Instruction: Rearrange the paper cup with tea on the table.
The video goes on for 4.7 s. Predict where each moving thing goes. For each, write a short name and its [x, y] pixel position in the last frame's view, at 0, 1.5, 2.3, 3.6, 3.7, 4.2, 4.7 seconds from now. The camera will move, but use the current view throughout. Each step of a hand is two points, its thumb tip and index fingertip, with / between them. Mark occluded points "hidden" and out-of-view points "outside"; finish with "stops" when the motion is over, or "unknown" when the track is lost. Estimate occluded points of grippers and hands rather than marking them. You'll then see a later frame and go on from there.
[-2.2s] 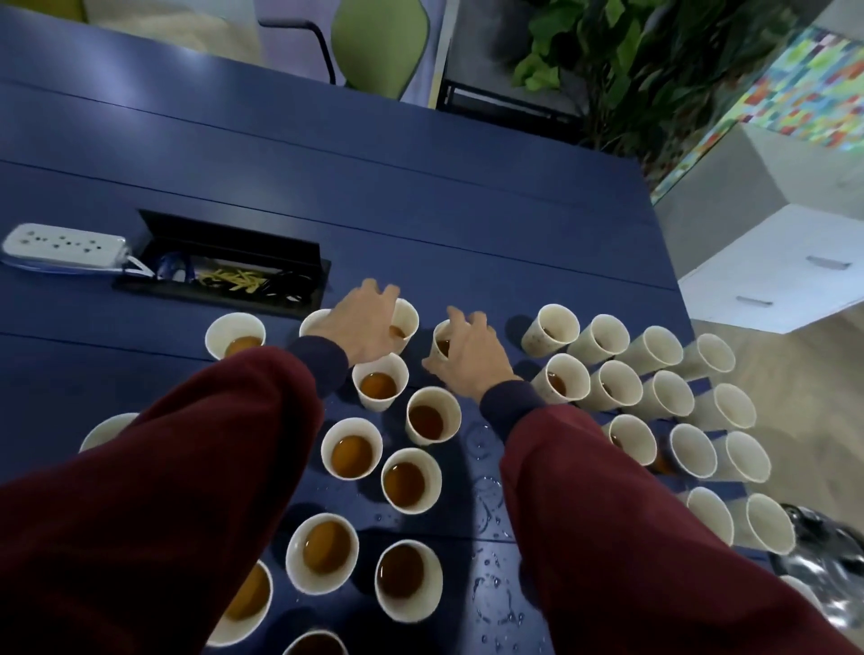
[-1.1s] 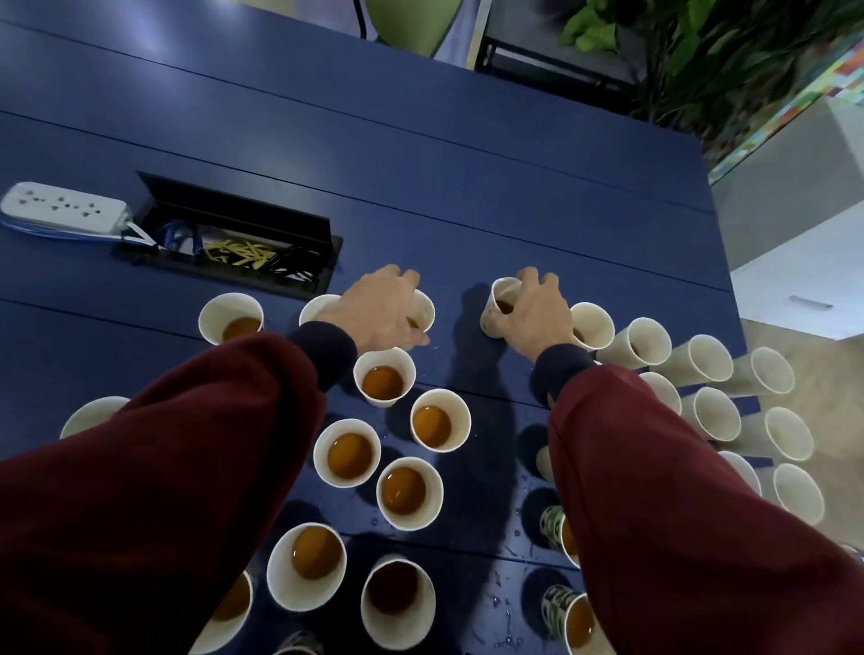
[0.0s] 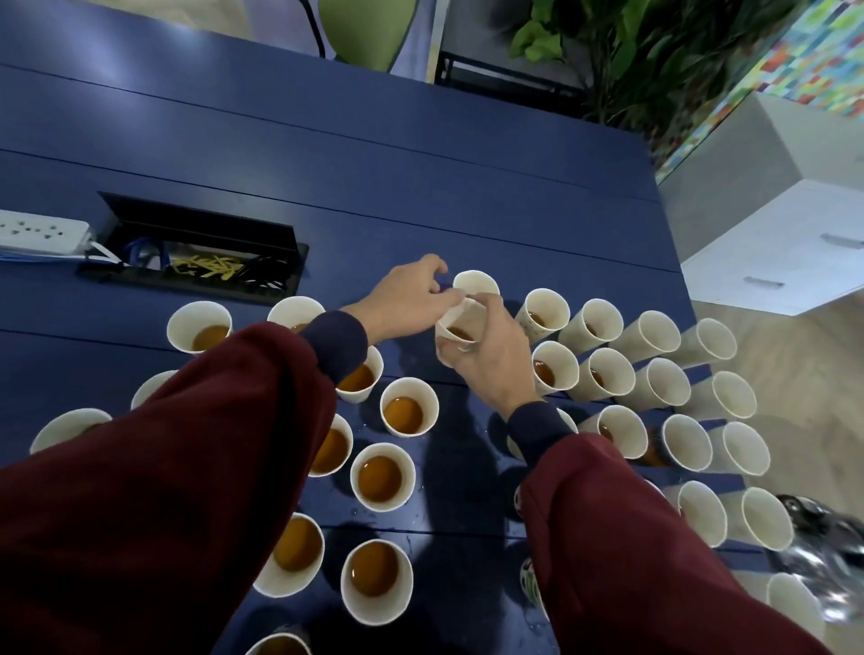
white paper cup with tea: [460, 325] [480, 355] stops
white paper cup with tea: [359, 374] [356, 378] [453, 407] [477, 423] stops
white paper cup with tea: [408, 406] [408, 406] [378, 384] [423, 402] [440, 417] [476, 480] [474, 495]
left hand: [463, 291]/[446, 270] [392, 362]/[377, 332] [375, 398]/[382, 361] [434, 410]/[434, 366] [454, 422]/[450, 378] [445, 452]/[437, 402] [408, 501]/[404, 442]
right hand: [439, 337]/[469, 302] [435, 387]/[469, 352] [427, 427]/[460, 390] [420, 450]/[462, 387] [413, 455]/[454, 394] [439, 499]/[499, 453] [446, 514]/[484, 486]

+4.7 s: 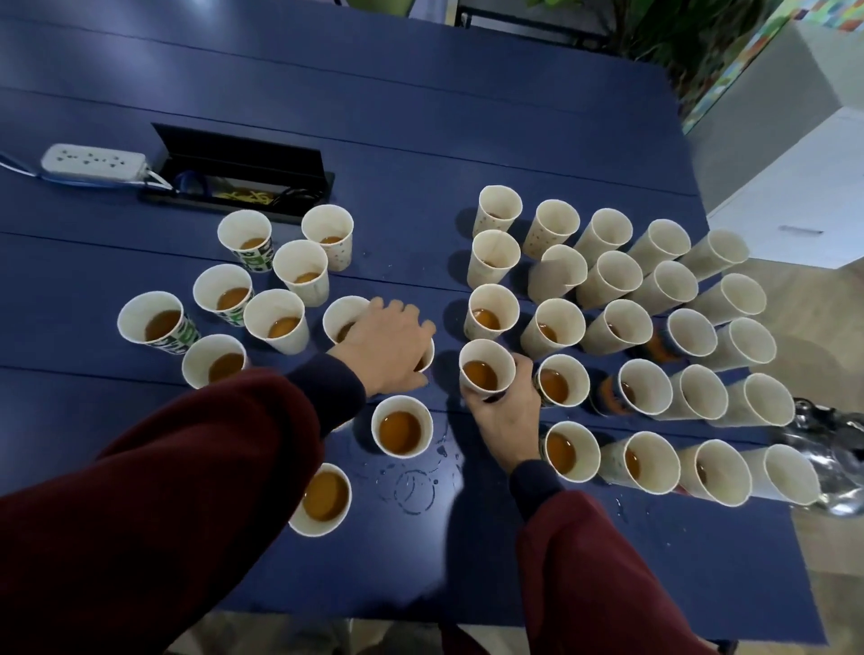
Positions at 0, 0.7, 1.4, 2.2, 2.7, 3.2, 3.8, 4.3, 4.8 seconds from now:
white paper cup with tea: [417, 354] [435, 339] [478, 420] [487, 438] [486, 450] stops
white paper cup with tea: [401, 427] [401, 427] [411, 437] [422, 417] [430, 364] [415, 256] [432, 195] stops
white paper cup with tea: [328, 234] [328, 234] [328, 234] [328, 234] [328, 234] [335, 232] [343, 229] [342, 222] [383, 215]
left hand: [427, 370]/[422, 323] [444, 357]/[433, 315] [435, 421]/[425, 357] [428, 446]/[424, 389] [440, 404]/[430, 333] [390, 217]/[374, 205] [351, 243]/[336, 206] [351, 237]/[337, 205] [397, 229]/[380, 176]
right hand: [462, 386]/[495, 362] [438, 386]/[479, 331] [453, 454]/[490, 419] [458, 459]/[509, 414] [389, 408]/[442, 325] [405, 277]/[418, 229] [422, 204]/[438, 176] [414, 212]/[445, 167] [360, 246]/[379, 176]

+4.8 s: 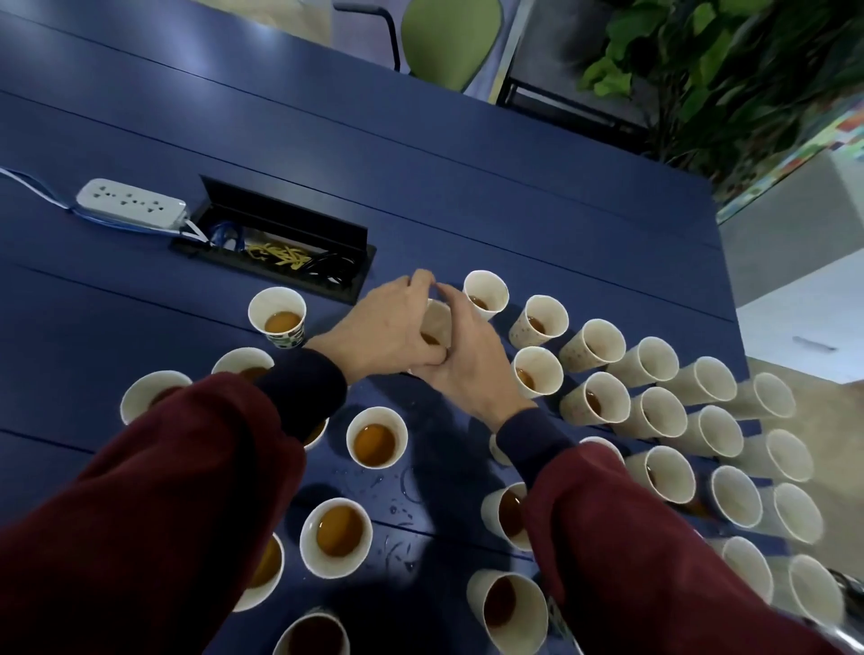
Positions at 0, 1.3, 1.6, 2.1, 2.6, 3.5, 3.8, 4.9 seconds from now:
white paper cup with tea: [432, 330] [471, 356] stops
white paper cup with tea: [377, 438] [393, 432] [404, 396] [441, 398] [452, 415] [454, 418] [455, 419] [461, 423]
white paper cup with tea: [334, 366] [334, 366] [334, 366] [334, 366] [334, 366] [348, 359] [386, 369] [443, 492]
left hand: [446, 351]/[435, 288] [390, 453]/[392, 411] [408, 407]/[391, 381] [447, 423]/[426, 372] [373, 375]/[343, 332] [354, 382]/[347, 339] [395, 385]/[391, 339] [357, 578]/[350, 510]
right hand: [402, 360]/[434, 287] [437, 396]/[462, 333] [392, 459]/[416, 374] [409, 433]/[446, 363] [432, 434]/[459, 384] [427, 433]/[467, 385] [389, 420]/[433, 353] [423, 524]/[456, 467]

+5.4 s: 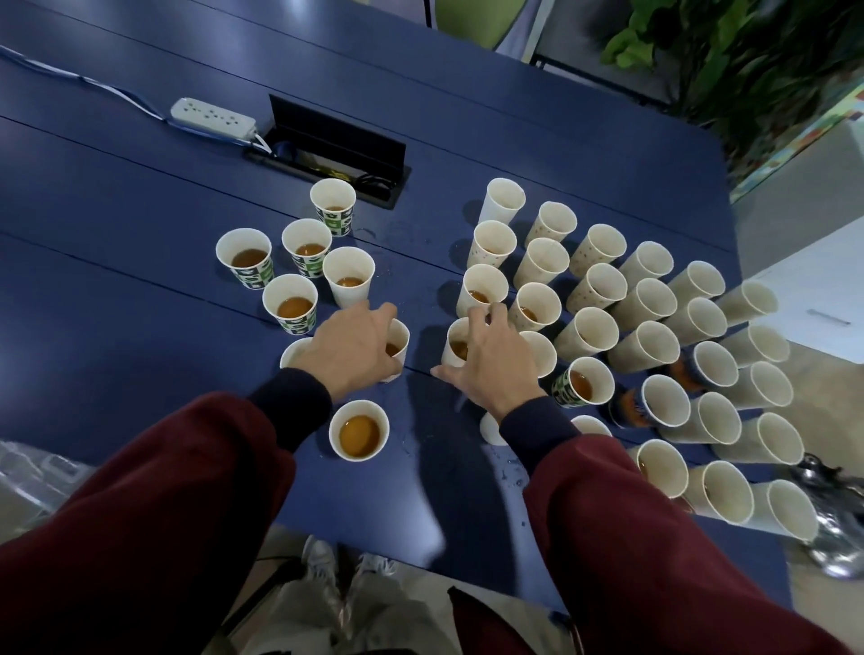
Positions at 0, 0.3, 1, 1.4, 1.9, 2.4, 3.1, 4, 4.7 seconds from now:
white paper cup with tea: [391, 347] [416, 344] [446, 390] [441, 396] stops
green patterned paper cup with tea: [359, 431] [359, 431] [368, 433] [372, 428] [378, 343] [408, 248] [443, 164] [447, 190] [447, 190]
green patterned paper cup with tea: [333, 204] [333, 204] [333, 204] [333, 204] [333, 204] [333, 204] [344, 200] [364, 168] [432, 214]
left hand: [399, 361]/[389, 326] [423, 355]/[412, 316] [386, 443]/[376, 385] [372, 454]/[374, 401] [386, 367]/[373, 322] [428, 256]/[416, 179] [355, 211]/[342, 168] [368, 183]/[352, 152] [396, 231]/[381, 207]
right hand: [431, 368]/[472, 313] [384, 381]/[426, 310] [427, 411]/[445, 370] [421, 413]/[452, 368] [379, 392]/[432, 323] [385, 265]/[424, 214] [432, 174]/[453, 148] [377, 189]/[405, 138] [420, 228]/[441, 196]

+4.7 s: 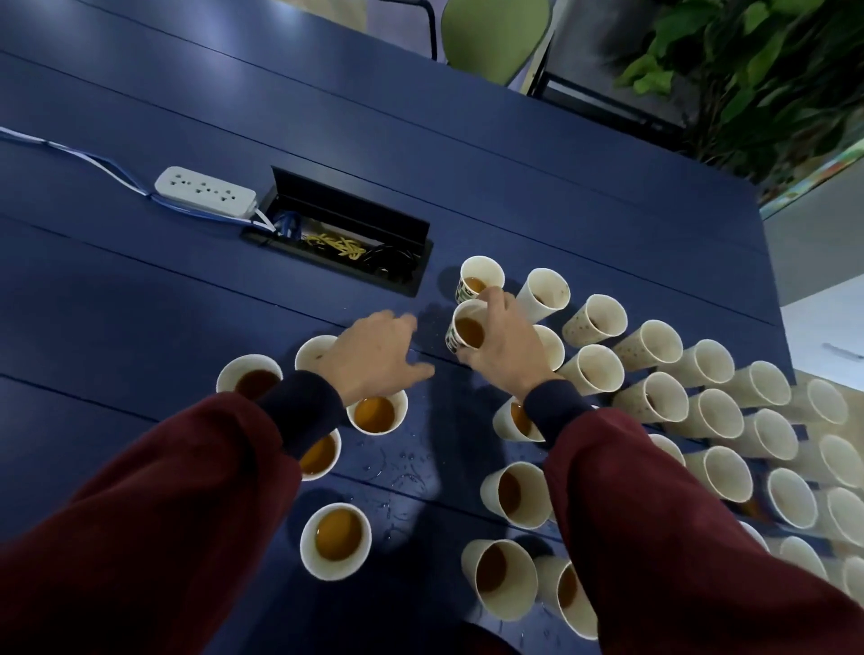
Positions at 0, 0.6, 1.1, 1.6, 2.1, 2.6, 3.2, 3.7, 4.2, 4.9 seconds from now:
white paper cup with tea: [377, 411] [393, 398] [411, 354] [430, 378] [413, 380] [451, 393] [461, 393] stops
green patterned paper cup with tea: [316, 354] [316, 354] [316, 354] [316, 354] [316, 354] [316, 354] [357, 357] [416, 419] [438, 459] [432, 471]
green patterned paper cup with tea: [319, 454] [319, 454] [319, 454] [319, 454] [319, 454] [319, 454] [319, 454] [319, 454] [321, 444] [339, 452]
left hand: [433, 365]/[410, 325] [394, 421]/[388, 378] [426, 359]/[396, 325] [430, 395]/[422, 348] [423, 396]/[405, 329] [361, 392]/[338, 332] [365, 384]/[353, 337] [426, 451]/[412, 369] [338, 470]/[323, 420] [353, 482]/[338, 425]
right hand: [456, 347]/[479, 307] [443, 357]/[475, 300] [388, 402]/[418, 321] [397, 409]/[425, 342] [395, 400]/[426, 356] [428, 406]/[464, 373] [403, 408]/[447, 344] [392, 455]/[419, 394] [422, 498]/[443, 443] [410, 508]/[442, 431]

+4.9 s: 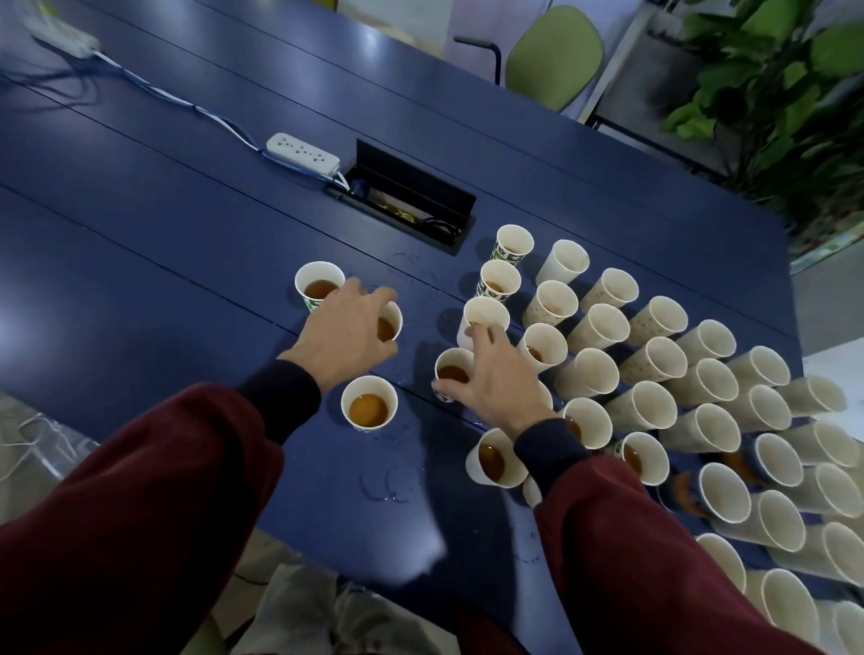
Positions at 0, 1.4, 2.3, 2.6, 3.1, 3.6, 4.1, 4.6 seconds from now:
green patterned paper cup with tea: [386, 323] [424, 431] [432, 433] stops
green patterned paper cup with tea: [369, 402] [353, 388] [409, 330] [425, 297] [418, 278] [418, 287] stops
green patterned paper cup with tea: [319, 284] [319, 284] [319, 284] [333, 289] [354, 280] [369, 285] [395, 326] [408, 349]
left hand: [395, 343]/[389, 301] [361, 413]/[354, 370] [406, 334]/[391, 273] [353, 312]/[331, 250] [351, 282]/[354, 255] [368, 287]/[372, 258] [393, 330]/[405, 298] [421, 362]/[416, 325]
right hand: [434, 382]/[468, 330] [410, 453]/[429, 405] [388, 352]/[421, 304] [405, 311]/[438, 279] [402, 288]/[432, 263] [399, 297]/[431, 269] [451, 323]/[479, 292] [497, 382]/[518, 349]

